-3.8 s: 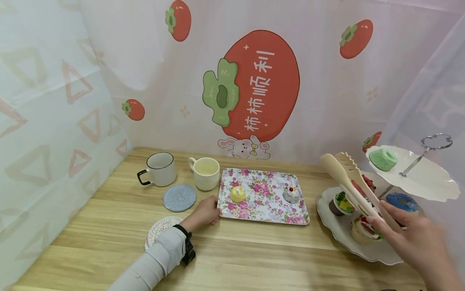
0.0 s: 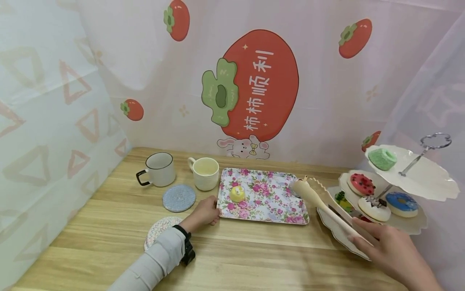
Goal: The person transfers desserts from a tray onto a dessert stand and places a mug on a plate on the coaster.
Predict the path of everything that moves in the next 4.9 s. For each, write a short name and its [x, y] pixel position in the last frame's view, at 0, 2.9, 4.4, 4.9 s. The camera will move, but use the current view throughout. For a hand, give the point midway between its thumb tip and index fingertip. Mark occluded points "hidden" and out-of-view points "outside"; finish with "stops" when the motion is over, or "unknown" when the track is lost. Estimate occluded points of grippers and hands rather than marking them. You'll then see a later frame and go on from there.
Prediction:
gray-white cake with cherry: [296, 187] hidden [429, 173] [429, 173]

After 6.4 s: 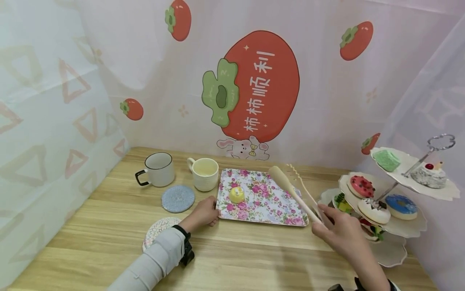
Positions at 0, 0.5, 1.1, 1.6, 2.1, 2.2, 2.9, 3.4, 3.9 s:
cream serving tongs: [303, 200] [270, 208] [261, 212] [260, 210] [260, 210] [260, 210] [275, 213] [306, 211] [336, 214]
yellow cake slice: [237, 194] [237, 194] [238, 194] [237, 193] [237, 193] [237, 193] [249, 192] [273, 184] [299, 178]
right hand: [313, 215] [281, 225] [269, 228] [266, 225] [267, 225] [267, 226] [285, 229] [321, 230] [358, 235]

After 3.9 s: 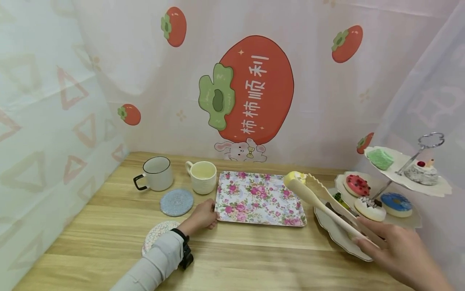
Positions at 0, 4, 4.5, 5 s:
cream serving tongs: [332, 213] hidden hidden [397, 180]
yellow cake slice: [295, 179] hidden [407, 176] [407, 176]

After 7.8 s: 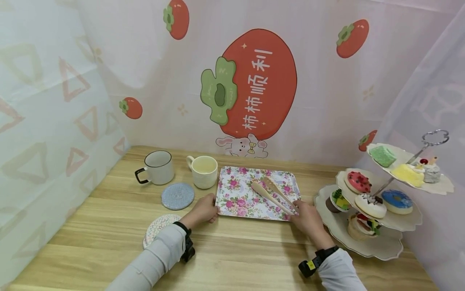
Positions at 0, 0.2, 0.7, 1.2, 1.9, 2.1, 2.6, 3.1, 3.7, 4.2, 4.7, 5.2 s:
white speckled round coaster: [162, 230] [162, 230] [162, 230] [162, 230] [162, 230] [162, 230] [162, 230] [162, 230] [166, 235] [166, 235] [172, 236] [192, 240]
left hand: [216, 206] [216, 207] [216, 206] [215, 206] [211, 207] [212, 211] [204, 224] [191, 233] [174, 241] [170, 242] [176, 244] [198, 250]
right hand: [288, 212] [288, 209] [287, 209] [286, 208] [279, 213] [277, 220] [273, 239] [270, 251] [272, 261] [272, 260] [270, 261] [268, 262]

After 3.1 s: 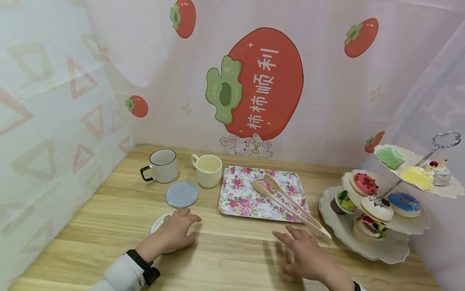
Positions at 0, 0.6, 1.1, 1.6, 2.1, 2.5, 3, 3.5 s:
white speckled round coaster: [169, 232] [170, 233] [170, 233] [176, 234] [197, 239] [217, 246] [232, 251] [249, 255]
left hand: [195, 232] [178, 239] [173, 240] [180, 242] [201, 249] [219, 256] [234, 260] [251, 265]
right hand: [274, 252] [276, 261] [276, 261] [273, 261] [272, 263] [266, 264] stops

